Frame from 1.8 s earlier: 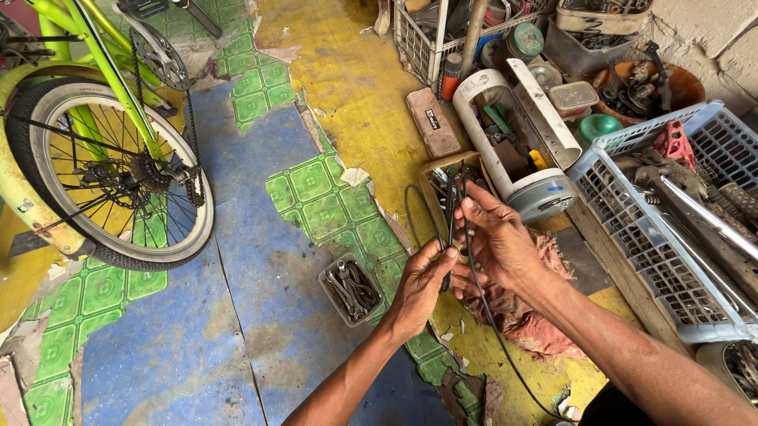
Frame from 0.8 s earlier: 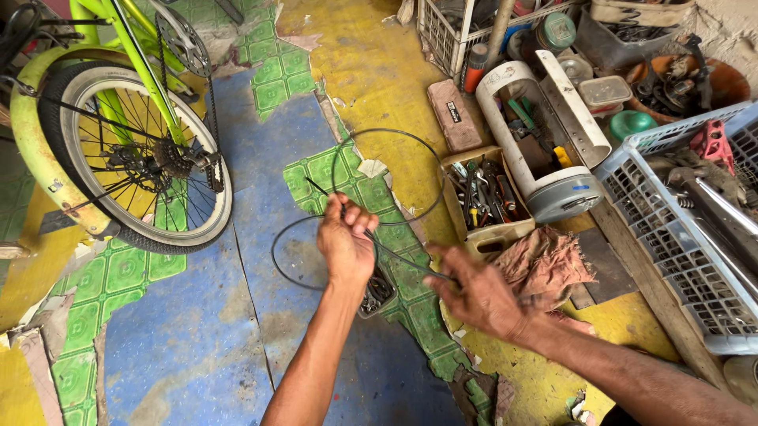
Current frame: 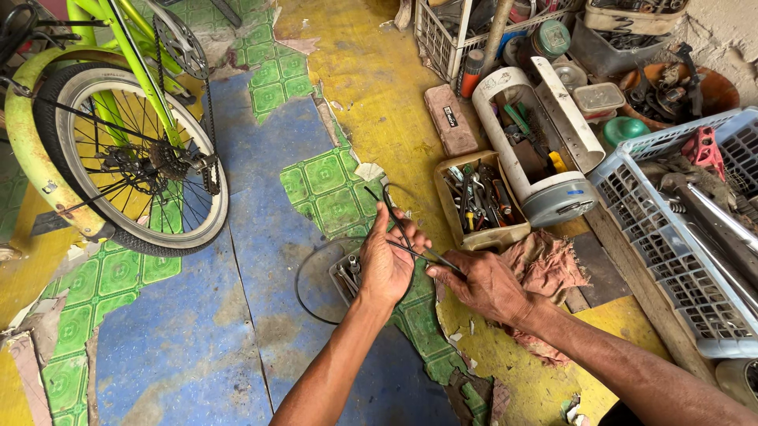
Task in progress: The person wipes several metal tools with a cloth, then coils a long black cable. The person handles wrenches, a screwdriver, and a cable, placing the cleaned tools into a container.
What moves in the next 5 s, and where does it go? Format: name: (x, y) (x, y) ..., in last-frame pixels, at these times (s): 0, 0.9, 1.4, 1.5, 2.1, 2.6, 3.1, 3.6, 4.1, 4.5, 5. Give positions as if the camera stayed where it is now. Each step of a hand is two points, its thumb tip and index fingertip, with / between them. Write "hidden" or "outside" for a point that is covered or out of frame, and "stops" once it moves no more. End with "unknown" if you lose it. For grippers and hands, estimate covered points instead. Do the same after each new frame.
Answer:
long black cable: (385, 243) (410, 251) (433, 223) (430, 223) (440, 231) (442, 228) (335, 179) (423, 212) (427, 229) (438, 237) (454, 238)
left hand: (380, 208)/(397, 221) (385, 202)/(389, 233) (373, 203)/(380, 230) (371, 203)/(371, 237) (402, 207)/(395, 232) (395, 210)/(399, 246) (280, 188)/(308, 220) (344, 186)/(344, 229) (367, 193)/(362, 229) (396, 207)/(387, 244) (421, 219)/(410, 257)
right hand: (431, 275)/(442, 264) (437, 292)/(426, 280) (436, 286)/(423, 271) (431, 291)/(425, 275) (452, 292)/(444, 280) (434, 289)/(449, 275) (438, 270)/(438, 273) (478, 239)/(467, 233) (478, 243)/(458, 211) (473, 224)/(484, 205) (489, 219)/(493, 202)

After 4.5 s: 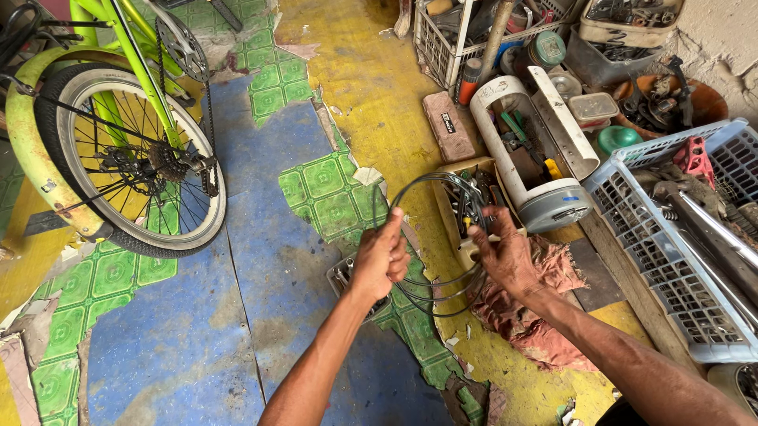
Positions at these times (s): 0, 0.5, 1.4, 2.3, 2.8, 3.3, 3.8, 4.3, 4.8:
long black cable: (436, 241) (452, 242) (449, 243) (439, 214) (442, 208) (453, 223) (454, 227) (457, 237) (449, 233)
left hand: (396, 211)/(386, 247) (420, 222)/(408, 260) (399, 223)/(395, 258) (367, 209)/(390, 238) (372, 209)/(392, 232) (402, 216)/(398, 250) (406, 220)/(399, 254) (396, 206)/(389, 239) (386, 208)/(404, 224)
right hand: (470, 229)/(482, 210) (486, 224)/(491, 207) (510, 207)/(510, 206) (505, 208)/(496, 199) (511, 204)/(504, 197) (513, 212)/(511, 185) (513, 210)/(514, 177) (512, 221)/(479, 214) (494, 209)/(489, 196)

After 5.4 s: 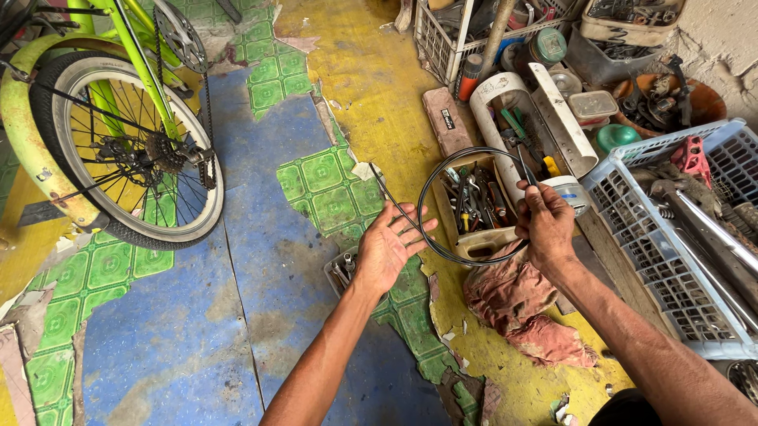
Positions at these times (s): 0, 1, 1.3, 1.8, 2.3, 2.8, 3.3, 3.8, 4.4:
long black cable: (474, 206) (464, 228) (460, 230) (478, 208) (483, 204) (461, 228) (471, 237) (483, 221) (507, 187)
left hand: (390, 205)/(410, 208) (415, 226)/(426, 227) (411, 224)/(423, 236) (367, 211)/(419, 205) (368, 212)/(407, 219) (403, 219)/(410, 220) (409, 220)/(414, 231) (398, 212)/(403, 213) (429, 225)/(446, 234)
right hand: (528, 189)/(517, 188) (514, 195)/(501, 191) (507, 197)/(495, 196) (535, 187)/(524, 187) (543, 185)/(532, 185) (515, 195)/(502, 195) (507, 196)/(495, 198) (538, 181)/(526, 185) (568, 179)/(555, 177)

